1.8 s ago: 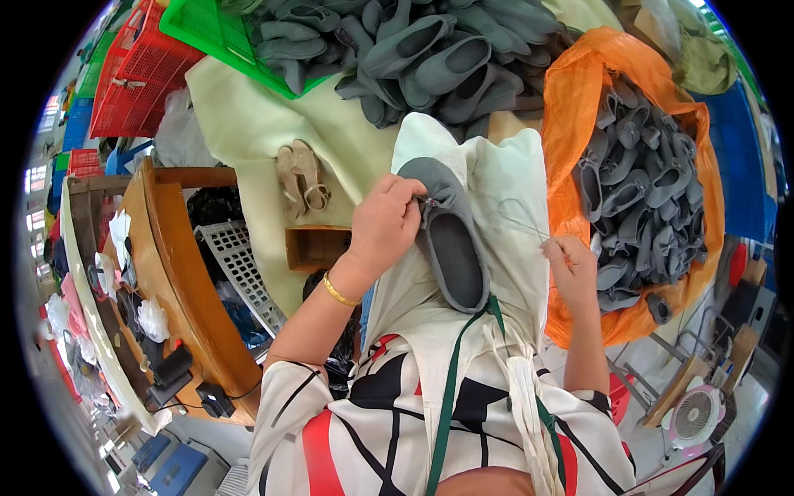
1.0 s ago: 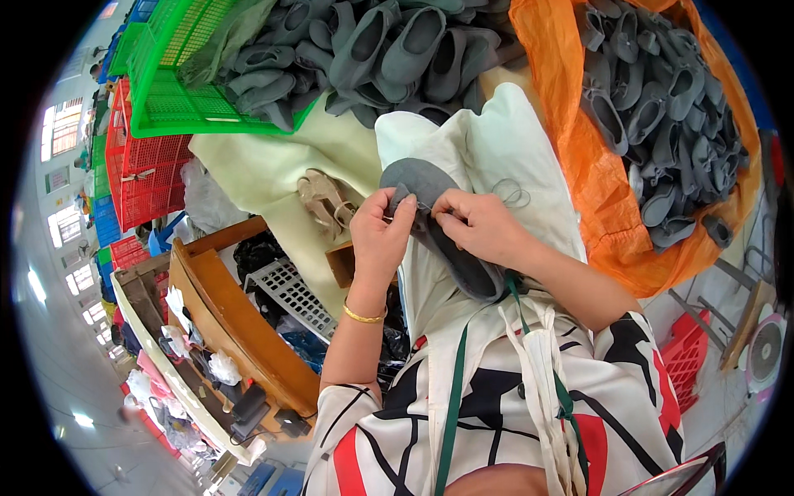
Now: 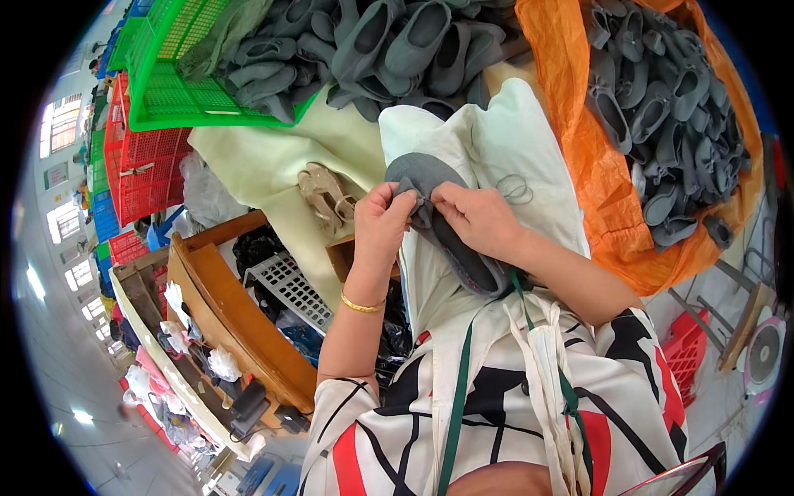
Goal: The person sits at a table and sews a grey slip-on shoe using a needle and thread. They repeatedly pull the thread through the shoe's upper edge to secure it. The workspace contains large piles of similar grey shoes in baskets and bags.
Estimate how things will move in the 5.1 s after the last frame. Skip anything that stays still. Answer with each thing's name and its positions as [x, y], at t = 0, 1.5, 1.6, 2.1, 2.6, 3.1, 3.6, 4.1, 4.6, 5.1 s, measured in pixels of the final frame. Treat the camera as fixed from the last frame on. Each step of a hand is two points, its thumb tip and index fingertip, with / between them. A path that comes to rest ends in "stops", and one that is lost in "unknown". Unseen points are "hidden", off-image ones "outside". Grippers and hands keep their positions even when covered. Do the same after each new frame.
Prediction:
grey slip-on shoe with bow: [447, 231] [453, 232] [453, 231] [454, 224] [449, 223] [444, 227] [456, 232] [437, 236] [473, 273] [471, 273]
needle with grey thread: [428, 200] [409, 146] [427, 152] [640, 109] [470, 162] [466, 127] [478, 138] [457, 186] [540, 232] [577, 247]
left hand: [413, 191]/[414, 194] [414, 189]/[417, 195] [413, 188]/[416, 194] [410, 186]/[412, 195] [390, 197]/[397, 212] [389, 193]/[393, 205] [438, 219]/[439, 197] [416, 191]/[423, 167] [474, 228]/[486, 203] [472, 215]/[472, 220]
right hand: [441, 204]/[441, 200] [416, 139]/[417, 151] [429, 145]/[429, 160] [649, 105]/[649, 104] [478, 176]/[478, 174] [466, 130]/[475, 151] [476, 142]/[478, 157] [462, 183]/[459, 205] [544, 240]/[548, 234] [581, 262]/[580, 253]

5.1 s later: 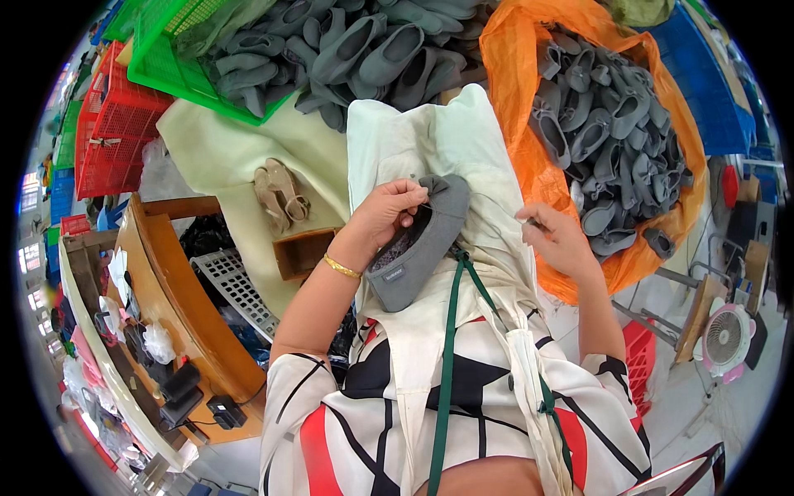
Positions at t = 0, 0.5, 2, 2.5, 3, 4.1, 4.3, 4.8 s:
needle with grey thread: [519, 217] [430, 185] [619, 199] [541, 177] [443, 221] [506, 155] [604, 142] [635, 155]
left hand: [423, 188]/[423, 194] [423, 197]/[419, 204] [427, 196]/[424, 184] [423, 183]/[419, 179] [442, 200]/[439, 212] [425, 197]/[423, 199] [427, 196]/[425, 198] [429, 196]/[425, 191]
right hand: [522, 230]/[521, 223] [439, 191]/[440, 188] [633, 199]/[630, 205] [537, 188]/[536, 181] [449, 228]/[451, 223] [519, 132]/[514, 135] [616, 137]/[614, 142] [649, 154]/[645, 158]

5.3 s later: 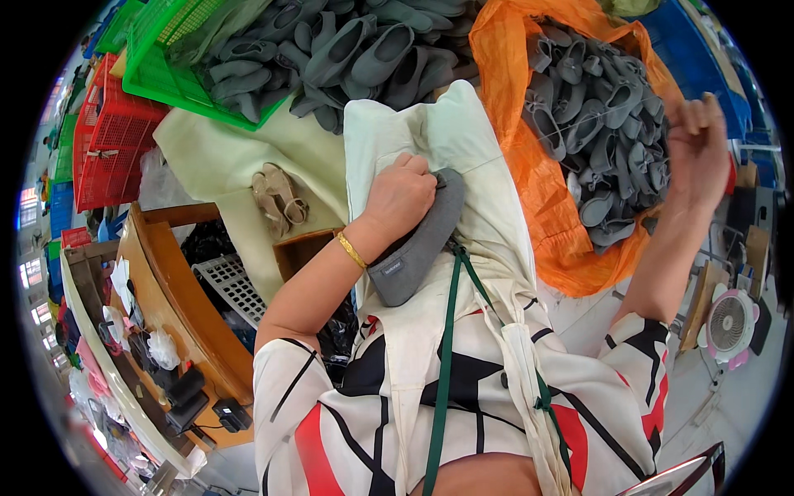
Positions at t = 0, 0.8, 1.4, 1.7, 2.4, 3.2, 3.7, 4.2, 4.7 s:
grey slip-on shoe with bow: [419, 241] [417, 239] [421, 238] [422, 240] [417, 241] [415, 237] [422, 240] [419, 200] [408, 227]
needle with grey thread: [676, 109] [467, 190] [461, 148] [461, 148] [461, 148] [461, 148] [484, 197] [608, 177] [457, 199]
small scissors on green strap: hidden [454, 247] [477, 245] [497, 202] [437, 187] [454, 222] [448, 230] stops
left hand: [433, 188]/[427, 189] [419, 185]/[417, 187] [420, 183]/[419, 188] [422, 185]/[419, 190] [421, 188]/[418, 191] [417, 184]/[417, 185] [441, 224]/[425, 214] [415, 236]/[423, 215] [427, 252]/[433, 243]
right hand: [708, 103]/[708, 120] [465, 208]/[474, 197] [494, 253]/[486, 242] [491, 215]/[484, 209] [440, 195]/[453, 188] [444, 222]/[451, 206] [485, 199]/[488, 198] [615, 174]/[614, 169] [461, 207]/[463, 204]

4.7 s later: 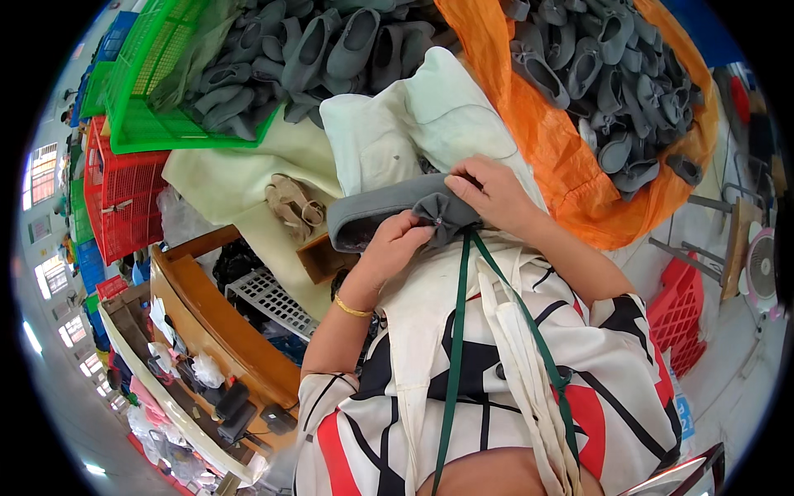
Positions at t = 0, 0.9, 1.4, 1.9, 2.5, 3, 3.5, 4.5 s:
grey slip-on shoe with bow: [404, 213] [431, 159] outside hidden hidden hidden hidden hidden
needle with grey thread: [452, 174] [484, 132] [605, 74] [482, 137] [439, 151] [444, 156] [427, 190] [432, 210]
small grey fabric bow: hidden hidden [450, 161] [451, 172] [430, 162] [421, 188] [427, 201] [439, 221]
left hand: [430, 235]/[436, 223] [436, 200]/[424, 191] [404, 181]/[404, 175] [434, 165]/[438, 159] [430, 168]/[430, 156] [403, 192]/[400, 175] [408, 209]/[401, 187] [416, 226]/[416, 208]
right hand: [453, 182]/[457, 178] [481, 138]/[478, 160] [633, 69]/[602, 67] [481, 135]/[479, 141] [440, 154]/[440, 150] [443, 161]/[437, 156] [441, 191]/[430, 188] [445, 214]/[435, 214]

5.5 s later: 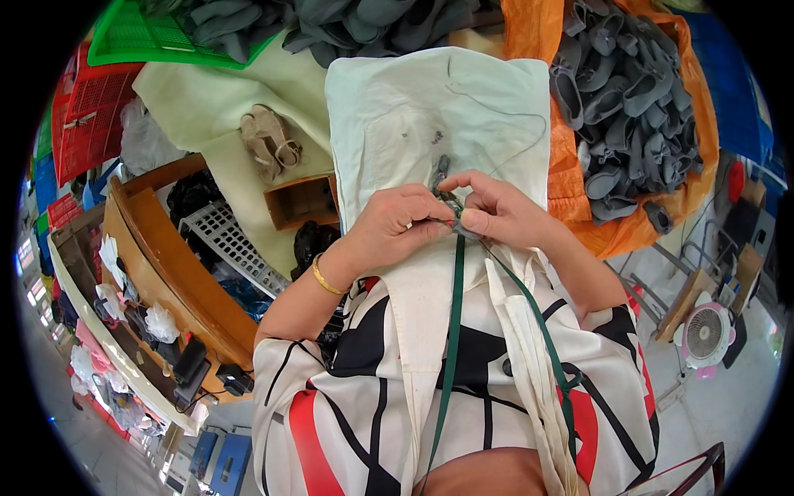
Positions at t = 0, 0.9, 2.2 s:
needle with grey thread: [454, 206] [562, 148] [516, 111]
small grey fabric bow: [464, 227] [441, 166] [501, 103]
left hand: [443, 231]/[450, 220] [421, 176]/[423, 162] [396, 78]/[400, 78]
right hand: [460, 218]/[446, 197] [586, 135]/[584, 149] [523, 115]/[525, 105]

